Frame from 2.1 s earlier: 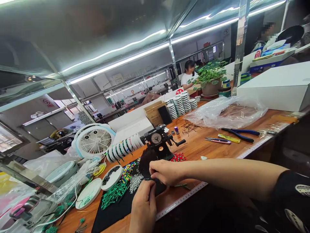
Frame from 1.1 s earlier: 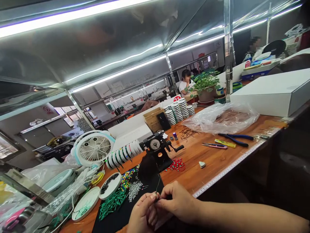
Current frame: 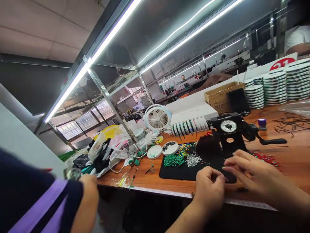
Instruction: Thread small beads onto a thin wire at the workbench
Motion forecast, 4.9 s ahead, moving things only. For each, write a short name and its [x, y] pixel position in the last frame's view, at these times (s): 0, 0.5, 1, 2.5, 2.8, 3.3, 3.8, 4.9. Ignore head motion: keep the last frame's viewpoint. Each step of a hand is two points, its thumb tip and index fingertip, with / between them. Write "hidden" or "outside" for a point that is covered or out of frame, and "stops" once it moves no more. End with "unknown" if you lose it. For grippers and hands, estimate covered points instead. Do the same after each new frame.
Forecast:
thin wire with small beads: [224, 170] [224, 178] [221, 172] [224, 173] [228, 172] [224, 179] [217, 172] [225, 174]
left hand: [223, 178]/[224, 179] [221, 176]/[220, 178] [221, 176]/[229, 180] [218, 178]/[228, 179] [222, 182]/[232, 182] [220, 176]/[219, 179] [215, 177]/[225, 178] [224, 173]/[224, 176]
right hand: [225, 169]/[225, 171] [229, 184]/[229, 189] [232, 175]/[224, 178] [221, 164]/[223, 171] [221, 165]/[222, 170] [226, 184]/[227, 193] [221, 166]/[221, 174] [232, 181]/[230, 185]

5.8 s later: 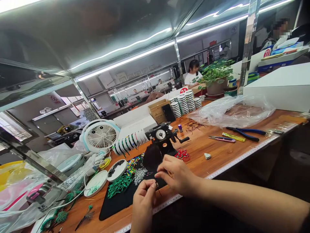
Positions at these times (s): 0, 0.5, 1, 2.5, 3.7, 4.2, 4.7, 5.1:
thin wire with small beads: [156, 183] [156, 178] [162, 176] [163, 183] [159, 178] [161, 179] [167, 182] [161, 177]
left hand: [155, 182]/[157, 186] [156, 185]/[160, 184] [163, 179]/[163, 176] [168, 184]/[168, 188] [158, 179]/[160, 181] [161, 179]/[164, 181] [166, 180]/[169, 183] [160, 178]/[162, 180]
right hand: [157, 176]/[158, 176] [163, 182]/[160, 187] [161, 170]/[162, 174] [168, 186]/[164, 185] [163, 165]/[165, 168] [160, 176]/[162, 178] [164, 178]/[166, 180] [164, 164]/[163, 168]

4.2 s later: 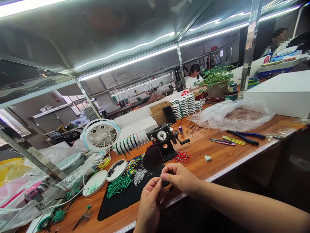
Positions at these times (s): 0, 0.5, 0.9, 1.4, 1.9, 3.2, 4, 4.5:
thin wire with small beads: [162, 179] [168, 183] [163, 177] [162, 179] [165, 180] [169, 181] [170, 180] [171, 184]
left hand: [162, 179]/[165, 182] [167, 181]/[169, 184] [161, 179]/[163, 181] [163, 179]/[166, 182] [164, 179]/[167, 182] [169, 181]/[171, 184] stops
right hand: [161, 177]/[163, 179] [165, 178]/[167, 181] [165, 164]/[164, 169] [160, 176]/[164, 178] [168, 184]/[171, 179] [175, 189]/[173, 182] [174, 186]/[177, 185] [169, 179]/[170, 180]

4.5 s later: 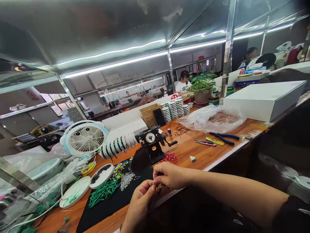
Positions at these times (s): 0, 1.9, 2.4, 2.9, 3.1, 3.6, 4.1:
thin wire with small beads: [157, 186] hidden hidden [155, 180] stops

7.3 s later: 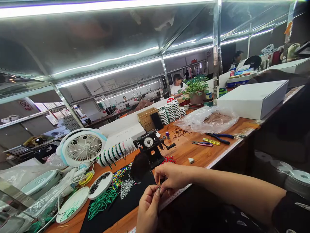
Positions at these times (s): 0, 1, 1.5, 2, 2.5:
thin wire with small beads: [159, 186] [159, 189] [154, 191] [153, 203] [149, 219]
right hand: [162, 195]/[158, 187] [157, 192]/[157, 183] [154, 190]/[157, 188] [154, 207]/[157, 205] [151, 228]/[153, 222]

